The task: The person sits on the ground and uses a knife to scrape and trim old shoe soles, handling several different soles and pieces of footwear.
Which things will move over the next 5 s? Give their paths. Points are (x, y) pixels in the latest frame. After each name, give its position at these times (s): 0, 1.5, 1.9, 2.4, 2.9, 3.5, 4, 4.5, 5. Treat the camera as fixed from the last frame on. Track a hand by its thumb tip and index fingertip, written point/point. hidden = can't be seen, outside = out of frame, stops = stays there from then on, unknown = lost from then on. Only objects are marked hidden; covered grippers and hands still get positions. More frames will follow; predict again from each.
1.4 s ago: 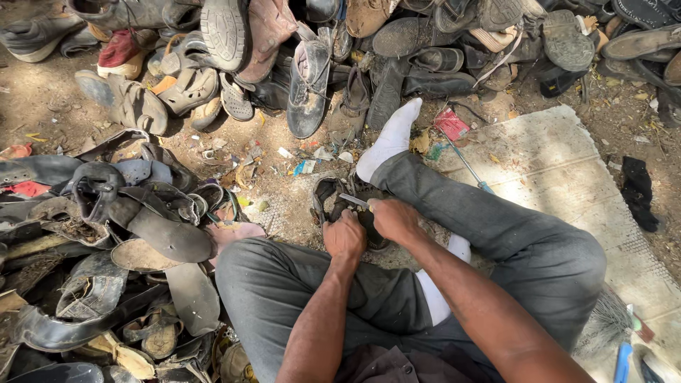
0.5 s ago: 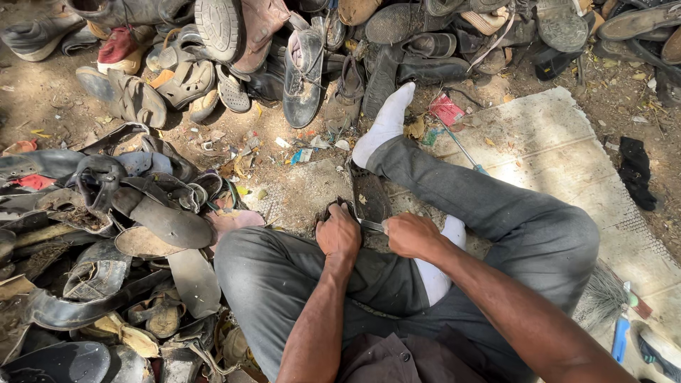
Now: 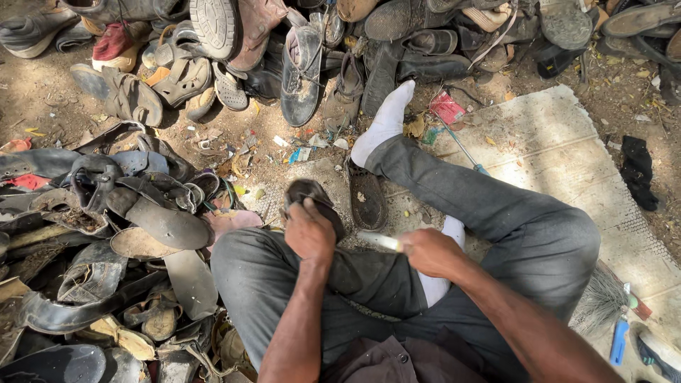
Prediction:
knife with yellow handle band: (383, 242) (440, 57) (312, 94) (316, 160) (372, 209) (361, 215) (348, 216) (345, 228) (344, 228)
dusty gray-brown shoe: (342, 94) (342, 94) (332, 95) (306, 179) (313, 172) (311, 161) (320, 162) (319, 159) (317, 157)
left hand: (313, 199)/(309, 208) (308, 175)/(301, 173) (303, 168)/(299, 167) (267, 160)/(261, 160) (344, 191)/(321, 180) (332, 178)/(327, 175) (343, 176)/(329, 174) (343, 171)/(334, 174) (334, 162)/(325, 161)
right hand: (405, 246)/(401, 248) (426, 63)/(424, 61) (334, 104)/(333, 99) (312, 169)/(314, 160) (374, 220)/(381, 226) (371, 224)/(372, 227) (356, 224)/(354, 228) (351, 239)/(354, 250) (345, 237)/(341, 244)

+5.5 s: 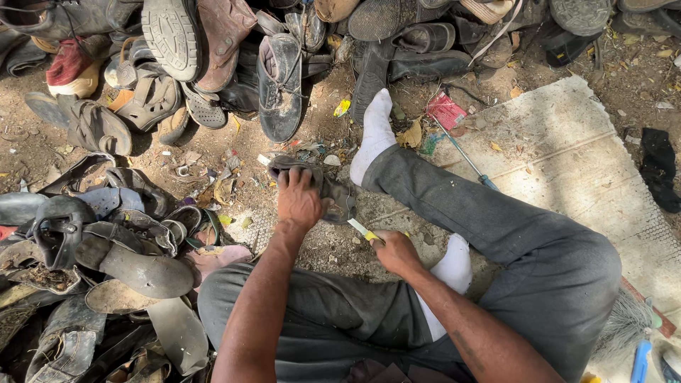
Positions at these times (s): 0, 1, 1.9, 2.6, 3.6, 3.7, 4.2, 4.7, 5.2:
knife with yellow handle band: (364, 231) (356, 223) (360, 230) (350, 214) (351, 245) (355, 241) (344, 227) (350, 248) (352, 272)
dusty gray-brown shoe: (311, 183) (311, 199) (315, 208) (312, 218) (322, 211) (324, 210) (316, 207) stops
left hand: (332, 201)/(312, 192) (337, 189)/(324, 201) (334, 199)/(326, 210) (332, 212)/(325, 217) (332, 204)/(327, 213) (333, 202)/(329, 212) (334, 223)/(322, 223) (336, 219)/(323, 218) (328, 214)/(328, 209)
right hand: (373, 243)/(372, 235) (362, 234)/(360, 224) (362, 238)/(361, 229) (351, 218)/(352, 212) (354, 250)/(354, 245) (357, 248)/(357, 243) (348, 233)/(347, 234) (356, 256)/(355, 254) (359, 287)/(361, 281)

